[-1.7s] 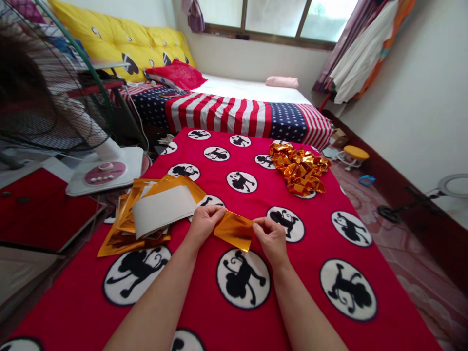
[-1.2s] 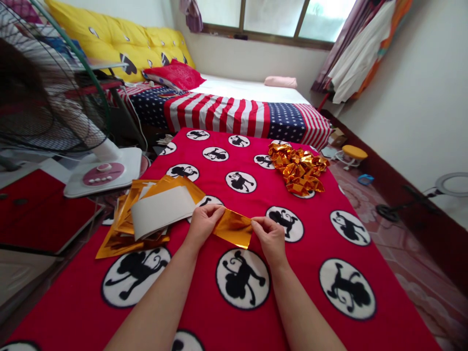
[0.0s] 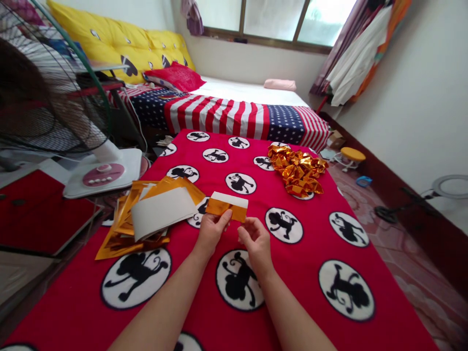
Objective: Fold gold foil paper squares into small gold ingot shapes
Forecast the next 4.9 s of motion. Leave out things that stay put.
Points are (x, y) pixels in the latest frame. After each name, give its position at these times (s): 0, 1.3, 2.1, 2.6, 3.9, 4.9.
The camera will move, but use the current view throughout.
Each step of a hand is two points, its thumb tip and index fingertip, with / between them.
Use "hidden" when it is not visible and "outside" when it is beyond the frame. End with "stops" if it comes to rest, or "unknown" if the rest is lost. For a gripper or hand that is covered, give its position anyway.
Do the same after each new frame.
gold foil paper square: (227, 207) (239, 215) (244, 207) (244, 210) (236, 219) (235, 223)
left hand: (232, 211)/(229, 223) (225, 210)/(218, 225) (226, 209)/(228, 210) (230, 212)/(225, 211) (233, 217)/(226, 202) (227, 210)/(219, 196)
right hand: (239, 227)/(242, 223) (245, 227)/(242, 236) (259, 219)/(255, 228) (261, 218)/(259, 227) (250, 221)/(257, 209) (248, 220)/(252, 208)

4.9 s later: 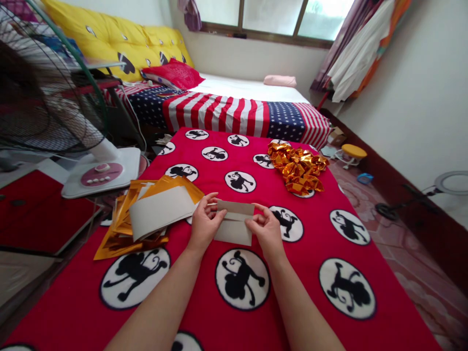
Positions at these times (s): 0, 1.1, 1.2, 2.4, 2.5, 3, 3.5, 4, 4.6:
left hand: (226, 209)/(218, 195) (216, 223)/(234, 222) (215, 225)/(234, 223) (228, 221)/(228, 221) (228, 221)/(228, 221) (225, 215)/(226, 222) (224, 217)/(223, 223) (224, 218)/(223, 223) (220, 217)/(220, 225)
right hand: (247, 219)/(252, 207) (255, 227)/(246, 226) (255, 227)/(246, 226) (251, 222)/(251, 225) (253, 222)/(251, 225) stops

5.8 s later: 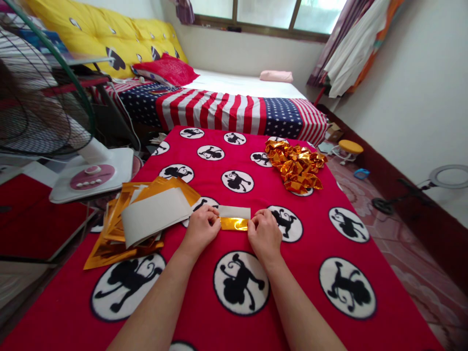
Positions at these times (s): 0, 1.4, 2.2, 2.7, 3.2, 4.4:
left hand: (217, 219)/(217, 228) (218, 218)/(216, 226) (235, 221)/(224, 223) (232, 221)/(224, 222) (223, 221)/(224, 223) (216, 222)/(224, 222)
right hand: (254, 221)/(252, 226) (254, 221)/(252, 226) (254, 221)/(252, 226) (238, 224)/(240, 211) (204, 250)/(225, 217) (229, 250)/(241, 222)

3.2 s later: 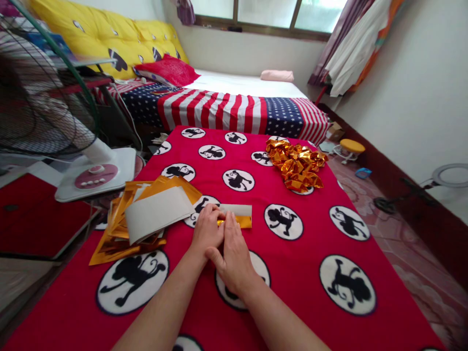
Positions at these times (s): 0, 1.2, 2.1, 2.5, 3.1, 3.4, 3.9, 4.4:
left hand: (224, 219)/(225, 221) (217, 220)/(225, 220) (213, 219)/(224, 220) (232, 219)/(237, 219) (234, 224)/(243, 220) (224, 222)/(237, 221) (225, 224)/(236, 226) (234, 230)/(236, 232)
right hand: (205, 247)/(226, 215) (230, 247)/(242, 220) (227, 249)/(242, 221) (228, 244)/(248, 218) (249, 234)/(249, 218) (252, 244)/(246, 227) (247, 240)/(240, 232) (243, 237)/(241, 233)

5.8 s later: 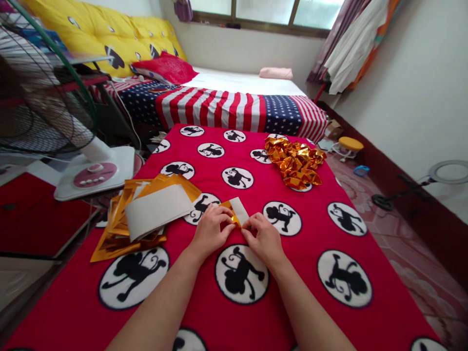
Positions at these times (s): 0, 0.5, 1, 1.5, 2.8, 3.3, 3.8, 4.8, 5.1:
left hand: (234, 224)/(234, 227) (233, 221)/(233, 226) (235, 220)/(233, 225) (234, 220)/(233, 225) (225, 219)/(233, 222) (227, 220)/(235, 223) (234, 220)/(235, 223) (228, 218)/(235, 223) (226, 219)/(236, 223)
right hand: (245, 230)/(244, 231) (244, 227)/(245, 231) (245, 226)/(245, 231) (244, 227)/(246, 232) (243, 227)/(237, 223) (247, 228)/(236, 223) (245, 232)/(238, 230) (244, 236)/(236, 227) (247, 235)/(240, 225)

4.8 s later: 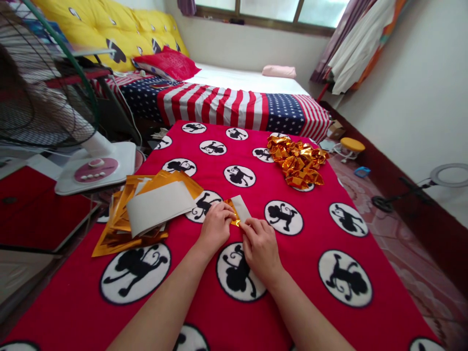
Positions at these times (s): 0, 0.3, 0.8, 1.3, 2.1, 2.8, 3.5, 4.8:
left hand: (230, 216)/(236, 222) (227, 217)/(237, 222) (232, 217)/(238, 221) (237, 218)/(243, 218) (235, 223)/(241, 225) stops
right hand: (246, 234)/(238, 225) (249, 233)/(242, 223) (258, 233)/(252, 217) (255, 224)/(246, 221) (245, 227)/(242, 230) (244, 222)/(246, 226) (245, 221)/(247, 225) (246, 218)/(251, 217)

